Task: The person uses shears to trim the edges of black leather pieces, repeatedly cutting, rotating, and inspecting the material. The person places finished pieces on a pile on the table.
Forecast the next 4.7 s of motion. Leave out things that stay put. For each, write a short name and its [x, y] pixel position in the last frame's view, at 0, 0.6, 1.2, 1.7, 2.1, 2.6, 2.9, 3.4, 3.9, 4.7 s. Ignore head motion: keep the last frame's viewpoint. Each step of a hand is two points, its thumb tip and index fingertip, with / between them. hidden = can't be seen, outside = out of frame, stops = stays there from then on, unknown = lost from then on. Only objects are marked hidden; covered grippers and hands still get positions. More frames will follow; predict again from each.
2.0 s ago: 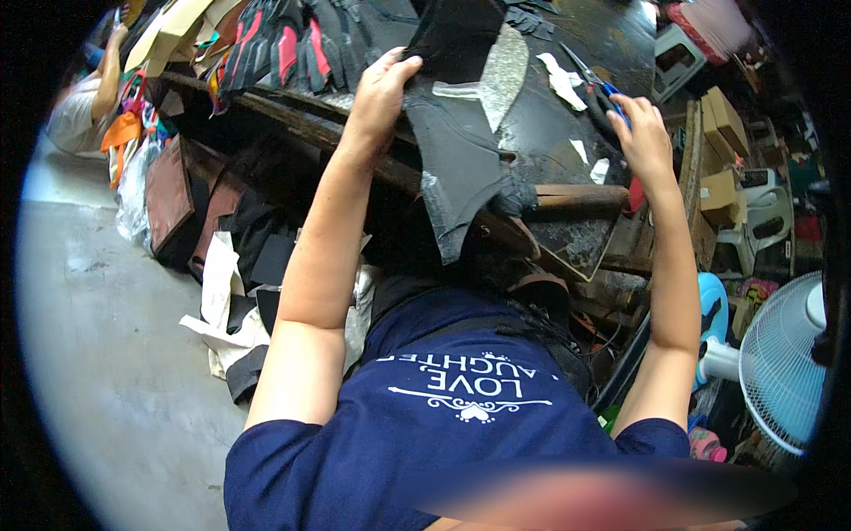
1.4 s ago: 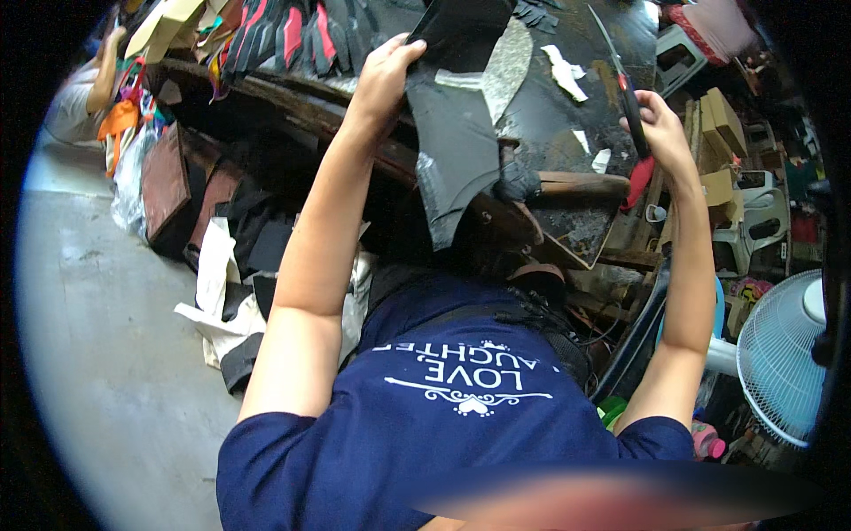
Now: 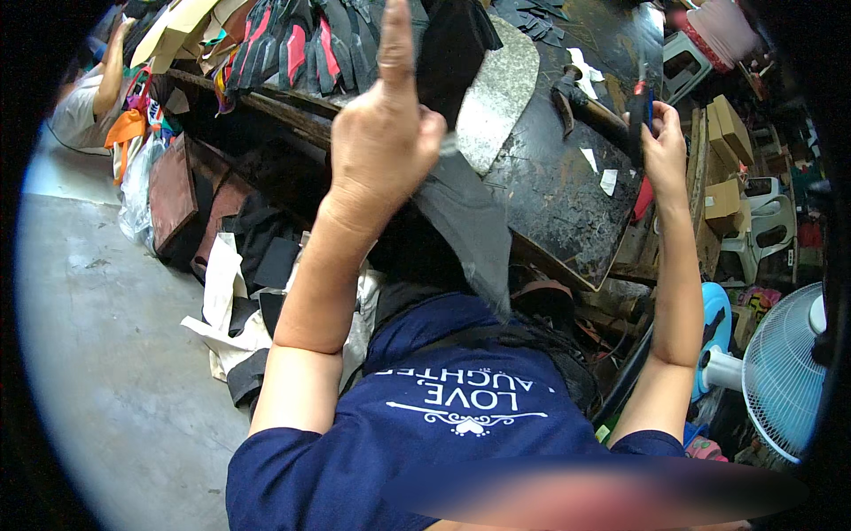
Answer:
black leather shoe piece: [449, 179] [540, 205] [524, 248] [515, 212] [446, 210] [437, 221] [435, 223] [439, 215] [526, 167] [501, 88]
shears with blue and black handles: [640, 86] [606, 109] [594, 123] [611, 138] [568, 239] [567, 260] [573, 262] [574, 256] [611, 144] [586, 229]
left hand: [420, 113]/[400, 47] [546, 237]/[531, 151] [529, 181]/[537, 148] [536, 185]/[512, 120] [459, 170]/[452, 127] [452, 172]/[459, 128] [455, 171]/[465, 132] [456, 160]/[468, 128] [475, 83]/[517, 79] [484, 113]/[495, 124]
right hand: [627, 110]/[640, 99] [552, 139]/[555, 135] [544, 144]/[560, 139] [560, 174]/[567, 153] [596, 274]/[563, 251] [596, 298]/[575, 278] [590, 312]/[580, 266] [597, 296]/[580, 263] [559, 187]/[585, 146] [612, 279]/[587, 243]

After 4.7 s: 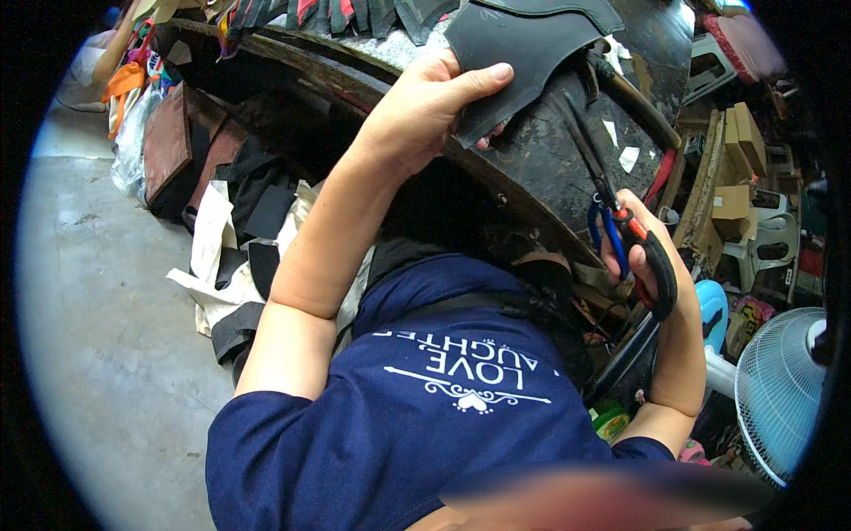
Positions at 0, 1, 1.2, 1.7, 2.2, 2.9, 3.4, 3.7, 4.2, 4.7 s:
black leather shoe piece: [532, 40] [541, 49] [545, 52] [545, 52] [534, 46] [392, 243] [379, 253] [488, 112] [507, 145] [492, 158]
shears with blue and black handles: [609, 199] [605, 209] [608, 208] [606, 209] [587, 204] [648, 73] stops
left hand: [512, 63]/[521, 77] [518, 75]/[514, 101] [518, 82]/[523, 99] [527, 73]/[516, 105] [504, 86]/[498, 89] [255, 233]/[248, 171] [421, 179]/[412, 133] [472, 113]/[461, 69] [502, 105]/[506, 87] [496, 116]/[489, 99]
right hand: [632, 257]/[601, 217] [643, 254]/[598, 234] [651, 257]/[595, 230] [634, 260]/[597, 231] [592, 253]/[596, 223] [649, 83]/[663, 83] [410, 273]/[380, 228] [492, 121]/[476, 109] [514, 116]/[509, 120] [508, 130]/[503, 131]

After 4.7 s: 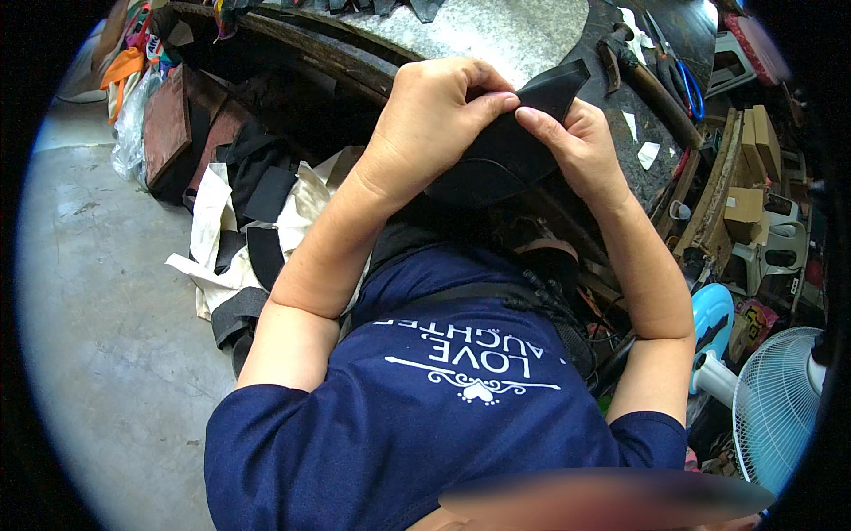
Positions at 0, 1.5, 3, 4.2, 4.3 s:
black leather shoe piece: [503, 146] [511, 133] [517, 136] [460, 156] [457, 158]
left hand: [508, 101]/[502, 82] [513, 94]/[511, 77] [533, 89]/[532, 68] [478, 60]/[489, 92] [481, 60]/[488, 95]
right hand: [520, 117]/[515, 117] [532, 102]/[534, 120] [531, 104]/[516, 89] [518, 92]/[512, 69] [520, 94]/[508, 72]

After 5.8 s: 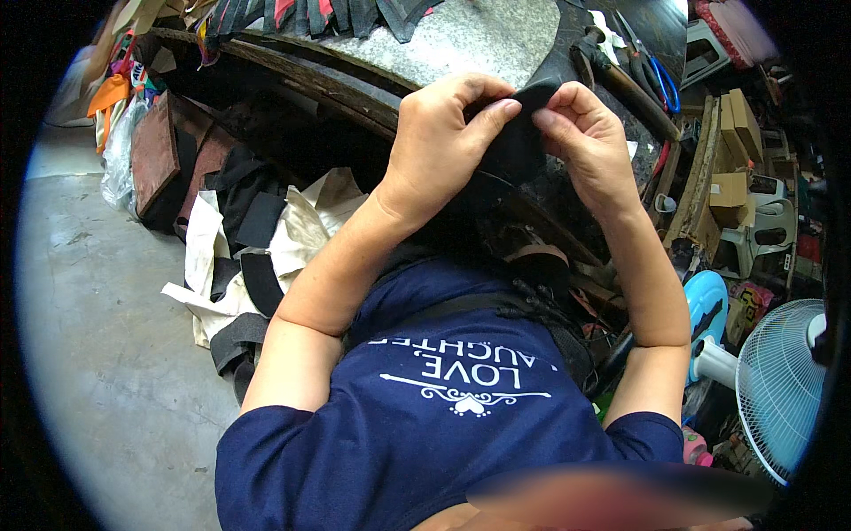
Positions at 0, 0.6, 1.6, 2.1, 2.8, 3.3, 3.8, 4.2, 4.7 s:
black leather shoe piece: [512, 149] [510, 163] [520, 164] [517, 162] [446, 171] [482, 109] [480, 102] [482, 107] [458, 164]
shears with blue and black handles: [642, 56] [642, 56] [642, 56] [642, 56] [671, 77] [584, 174] [594, 171] [600, 182] [678, 79]
left hand: [512, 114]/[507, 95] [519, 113]/[515, 96] [534, 104]/[529, 97] [525, 104]/[520, 98] [457, 114]/[455, 94] [462, 118]/[475, 105] [455, 120]/[465, 99] [459, 127]/[471, 105] [474, 100]/[468, 72]
right hand: [543, 111]/[534, 100] [542, 118]/[531, 118] [531, 125]/[523, 121] [523, 126]/[517, 118] [667, 77]/[667, 72] [589, 240]/[596, 174] [606, 231]/[606, 179] [618, 243]/[609, 198] [675, 96]/[669, 96]

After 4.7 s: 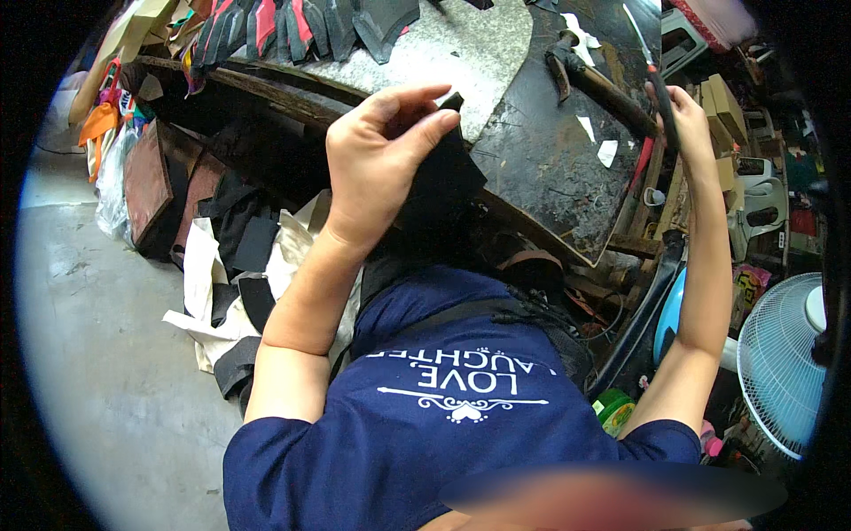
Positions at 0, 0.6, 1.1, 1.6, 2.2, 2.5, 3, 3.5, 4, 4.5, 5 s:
black leather shoe piece: [441, 179] [451, 174] [495, 216] [476, 165] [446, 160] [448, 161] [440, 166] [439, 169] [438, 165] [444, 165] [441, 158]
shears with blue and black handles: [654, 73] [617, 51] stops
wooden-handled hammer: [601, 90] [601, 90] [601, 90] [601, 90] [592, 80] [608, 64] [560, 60] [528, 84] [572, 64] [529, 97] [562, 87]
left hand: [453, 116]/[444, 89] [469, 100]/[469, 99] [498, 182]/[489, 155] [451, 160]/[451, 140] [424, 134]/[425, 113] [418, 128]/[407, 100] [407, 137]/[396, 110] [404, 134]/[394, 108] [411, 134]/[400, 109] [414, 131]/[406, 103] [404, 126]/[391, 99]
right hand: [652, 90]/[646, 91] [622, 36]/[631, 25] [534, 124]/[545, 131] [524, 119]/[516, 103] [598, 78]/[614, 59] [628, 76]/[610, 58] [578, 74]/[563, 42] [543, 91]/[537, 62] [591, 69]/[582, 43] [542, 96]/[532, 71] [574, 95]/[569, 66]

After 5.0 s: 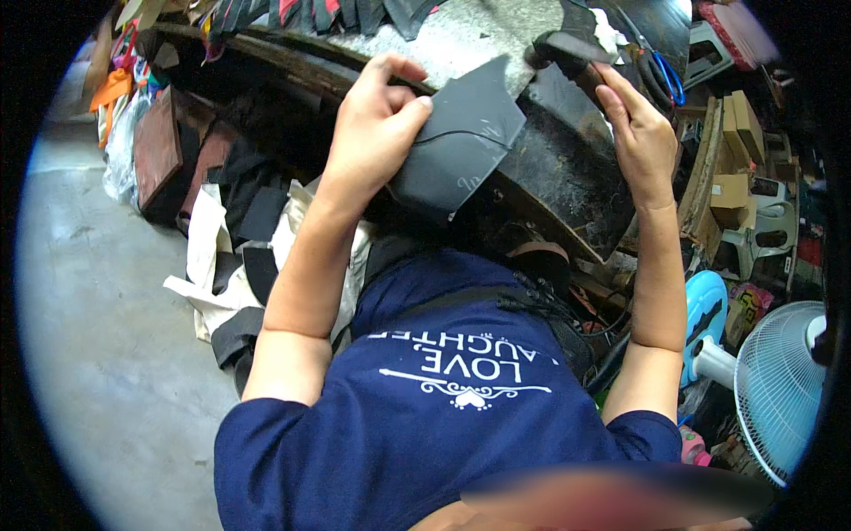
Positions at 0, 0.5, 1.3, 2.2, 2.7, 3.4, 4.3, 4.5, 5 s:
black leather shoe piece: [460, 139] [448, 86] [446, 117] [440, 105] [436, 111] [453, 114] [531, 205] [510, 209] [496, 265]
shears with blue and black handles: [650, 53] [651, 56] [592, 122] [617, 122] [596, 125] [600, 132] [648, 71] stops
wooden-handled hammer: [589, 80] [590, 97] stops
left hand: [425, 103]/[414, 76] [441, 94]/[441, 69] [453, 83]/[458, 58] [441, 69]/[447, 43] [423, 66]/[443, 53] [442, 78]/[454, 55] [525, 214]/[511, 174] [480, 222]/[467, 170] [467, 306]/[468, 262]
right hand: [600, 90]/[597, 61] [656, 82]/[664, 67] [611, 174]/[622, 106] [622, 164]/[636, 109] [599, 182]/[617, 111] [610, 175]/[625, 129] [546, 186]/[561, 155] [603, 197]/[608, 175] [480, 101]/[405, 94]

